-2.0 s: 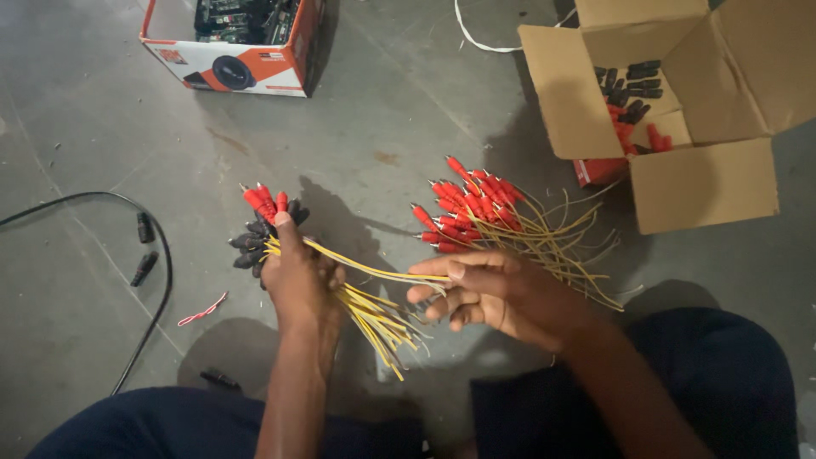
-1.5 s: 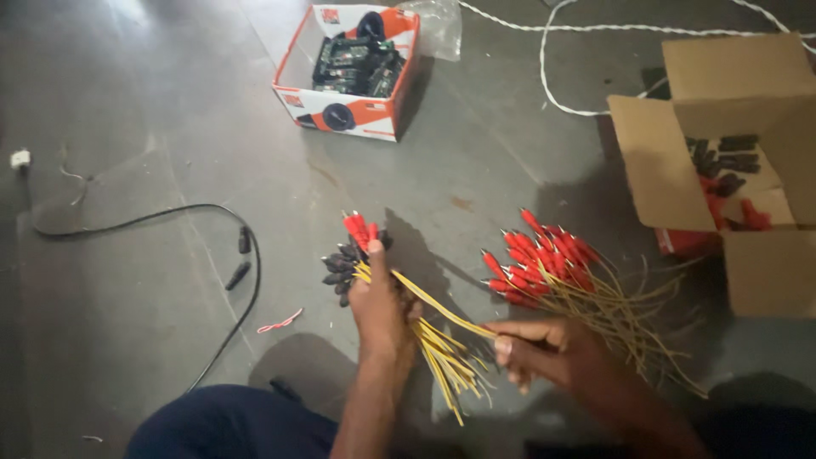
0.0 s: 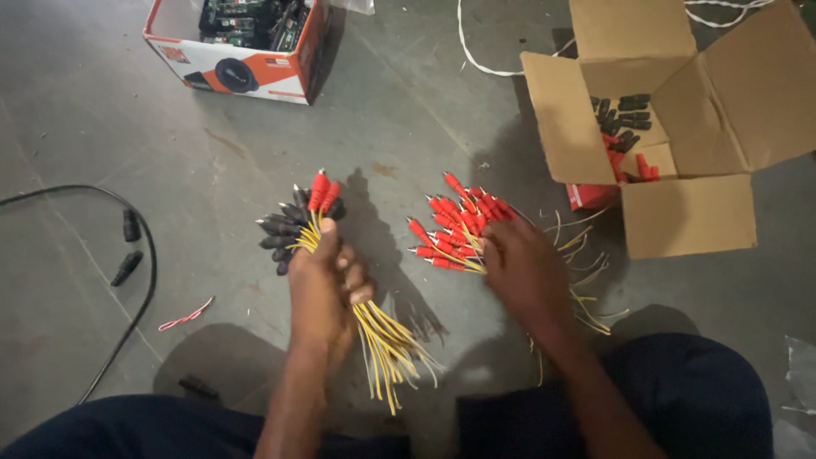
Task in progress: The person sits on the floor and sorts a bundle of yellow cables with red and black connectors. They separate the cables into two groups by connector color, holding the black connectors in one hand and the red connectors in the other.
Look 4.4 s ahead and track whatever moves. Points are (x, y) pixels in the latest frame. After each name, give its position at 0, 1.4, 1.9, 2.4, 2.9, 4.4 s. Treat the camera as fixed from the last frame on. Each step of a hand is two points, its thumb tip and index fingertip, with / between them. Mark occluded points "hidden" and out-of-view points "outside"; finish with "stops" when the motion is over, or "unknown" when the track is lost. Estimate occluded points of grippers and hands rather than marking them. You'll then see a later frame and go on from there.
bundle of yellow cables with black and red plugs: (329, 268) (356, 264) (380, 265) (404, 262) (393, 262) (386, 264)
yellow cables with red plugs: (478, 245) (422, 288) (420, 269) (442, 260) (432, 258) (408, 259)
left hand: (325, 218)/(330, 253) (364, 220)/(389, 253) (398, 233)/(431, 251) (432, 249)/(433, 265) (419, 244)/(429, 273) (401, 238)/(416, 255)
right hand: (483, 241)/(488, 234) (405, 276)/(405, 265) (413, 265)/(414, 246) (444, 236)/(436, 246) (429, 260)/(431, 252) (415, 281)/(418, 274)

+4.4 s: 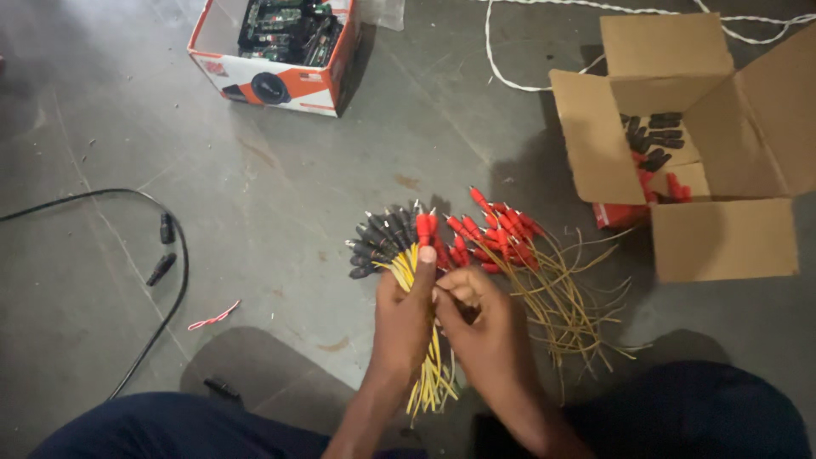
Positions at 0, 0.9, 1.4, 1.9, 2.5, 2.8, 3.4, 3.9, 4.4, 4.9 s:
bundle of yellow cables with black and red plugs: (408, 278) (343, 278) (346, 275) (372, 280) (382, 273) (386, 274) (391, 280) (375, 284) (350, 286) (366, 286)
yellow cables with red plugs: hidden (476, 286) (480, 287) (484, 268) (437, 293) (441, 289) (405, 279) (372, 267) (345, 268) (361, 266)
left hand: (424, 253)/(437, 270) (335, 235)/(354, 255) (343, 231)/(357, 253) (381, 239)/(391, 266) (403, 239)/(405, 268) (405, 238)/(404, 267) (402, 244)/(418, 267) (387, 245)/(394, 275) (355, 243)/(363, 254) (375, 242)/(376, 272)
right hand: (435, 296)/(438, 289) (385, 367)/(393, 368) (479, 273)/(486, 269) (475, 266)/(487, 268) (436, 304)/(431, 301) (439, 300)/(430, 300) (427, 319)/(421, 281) (416, 338)/(415, 323) (467, 294)/(470, 276) (460, 268)/(470, 265)

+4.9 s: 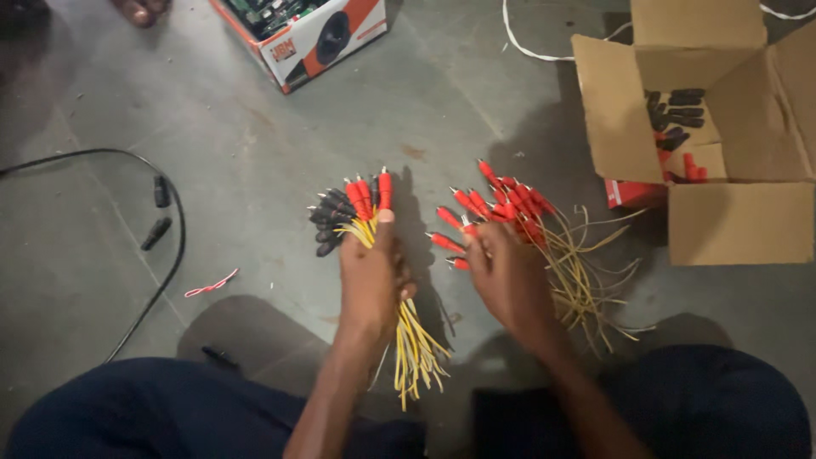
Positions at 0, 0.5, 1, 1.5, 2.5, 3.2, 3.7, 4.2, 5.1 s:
bundle of yellow cables with black and red plugs: (374, 255) (390, 247) (413, 247) (425, 253) (419, 258) (362, 246) (337, 242) (355, 247) (428, 258)
yellow cables with red plugs: (369, 235) (391, 231) hidden hidden hidden hidden hidden hidden hidden
yellow cables with red plugs: (479, 252) (444, 270) (455, 256) (471, 264) (455, 261) hidden hidden hidden hidden
yellow cables with red plugs: hidden hidden hidden hidden hidden (488, 268) (488, 268) (462, 268) (462, 247)
left hand: (384, 210)/(384, 241) (407, 208)/(409, 235) (440, 221)/(444, 242) (454, 230)/(455, 247) (452, 232)/(453, 253) (362, 204)/(376, 224) (338, 201)/(353, 207) (358, 203)/(366, 224) (454, 232)/(459, 236)
right hand: (469, 241)/(479, 238) (439, 267)/(438, 264) (449, 256)/(446, 248) (468, 243)/(453, 244) (453, 255)/(446, 226) (397, 311)/(414, 300) (442, 309)/(454, 294) (437, 268)/(441, 250) (462, 236)/(461, 212)

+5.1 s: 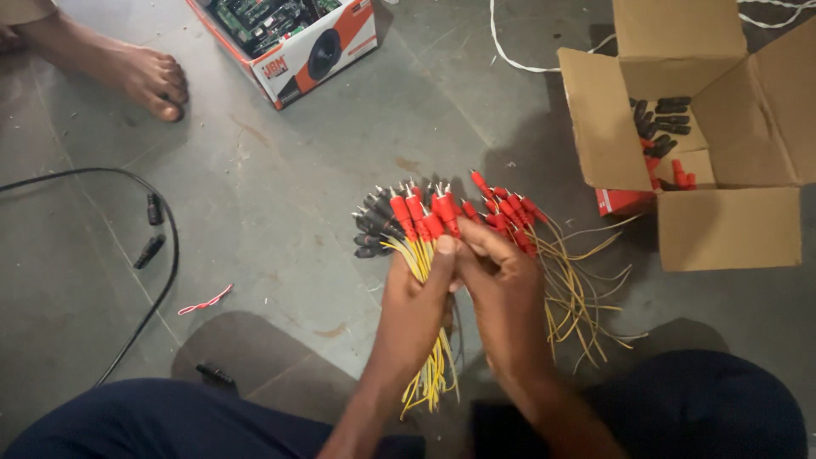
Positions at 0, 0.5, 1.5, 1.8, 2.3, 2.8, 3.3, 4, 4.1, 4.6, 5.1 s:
bundle of yellow cables with black and red plugs: (421, 268) (417, 269) (314, 250) (307, 257) (304, 258) (338, 261) (372, 269) (400, 264) (403, 265) (369, 263) (365, 265)
yellow cables with red plugs: hidden hidden (494, 245) (494, 245) (494, 245) (484, 247) (476, 262) (434, 266) (433, 268) (398, 270) hidden
left hand: (445, 241)/(451, 245) (424, 241)/(440, 270) (294, 207)/(320, 228) (277, 208)/(310, 229) (276, 211)/(309, 229) (324, 213)/(345, 236) (369, 222)/(389, 249) (411, 232)/(420, 262) (415, 232)/(426, 262) (378, 221)/(392, 253) (372, 220)/(387, 233)
right hand: (454, 245)/(453, 221) (447, 255)/(446, 234) (375, 338)/(392, 326) (384, 343)/(385, 353) (414, 312)/(405, 303) (475, 247)/(490, 244) (461, 247)/(458, 253) (432, 269)/(430, 252) (434, 273)/(432, 257) (419, 298)/(414, 273) (410, 310)/(439, 325)

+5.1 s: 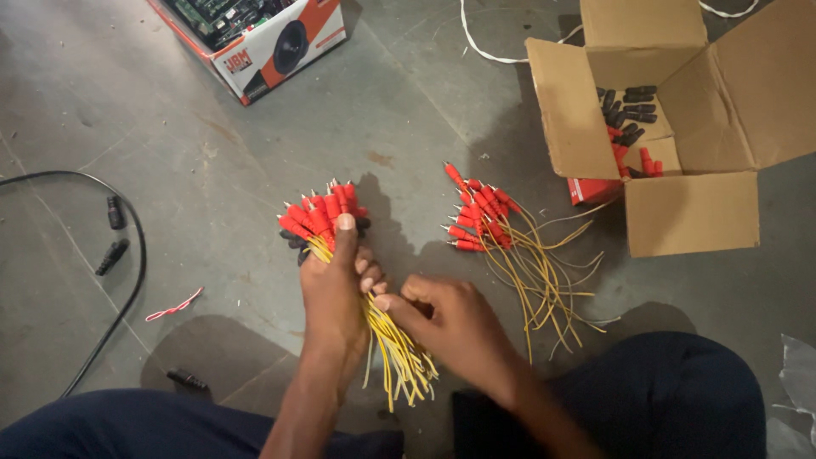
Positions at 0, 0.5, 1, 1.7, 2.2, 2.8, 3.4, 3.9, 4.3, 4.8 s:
bundle of yellow cables with black and red plugs: (340, 261) (347, 265) (347, 269) (345, 268) (359, 267) (362, 259) (347, 258) (364, 261) (366, 262) (398, 266)
yellow cables with red plugs: hidden hidden (509, 233) (513, 233) (477, 232) (426, 271) (411, 283) (414, 268) (412, 269) (425, 260)
left hand: (345, 215)/(361, 227) (360, 219)/(376, 225) (365, 226)/(364, 244) (369, 228)/(360, 255) (380, 231)/(373, 252) (391, 226)/(386, 249) (353, 209)/(394, 232) (388, 228)/(395, 235) (409, 240)/(401, 238) (435, 249)/(435, 255)
right hand: (389, 304)/(418, 318) (483, 250)/(495, 245) (501, 245)/(511, 236) (513, 234)/(523, 228) (469, 230)/(462, 228) (422, 261)/(414, 262) (417, 283)/(405, 291) (422, 268)/(415, 257) (409, 283)/(412, 273) (429, 266)/(430, 249)

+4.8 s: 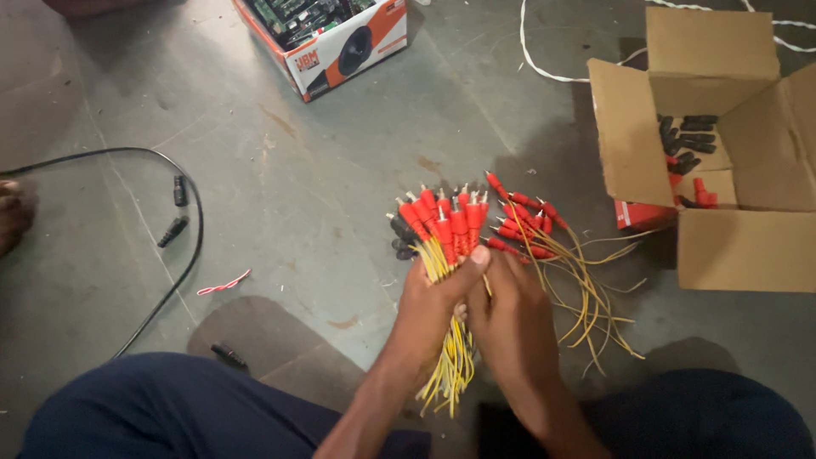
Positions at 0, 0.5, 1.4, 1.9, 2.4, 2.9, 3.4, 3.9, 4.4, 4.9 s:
bundle of yellow cables with black and red plugs: (442, 268) (416, 271) (405, 269) (420, 266) (441, 270) (434, 273) (439, 272) (407, 264) (390, 262) (397, 266)
yellow cables with red plugs: (538, 259) (538, 259) (532, 273) (669, 246) (483, 271) (482, 282) (467, 273) hidden hidden hidden
left hand: (481, 255)/(480, 261) (430, 242)/(438, 253) (433, 236)/(417, 253) (449, 233)/(436, 258) (467, 246)/(486, 247) (455, 237)/(468, 275) (461, 240)/(474, 269) (417, 227)/(435, 260) (405, 216)/(403, 263) (413, 221)/(413, 259)
right hand: (473, 271)/(475, 255) (448, 293)/(455, 266) (504, 276)/(505, 257) (704, 205)/(687, 196) (484, 246)/(476, 232) (474, 260)/(494, 237) (474, 267)/(474, 257) (447, 288)/(460, 256) (519, 260)/(520, 246) (526, 249)/(542, 218)

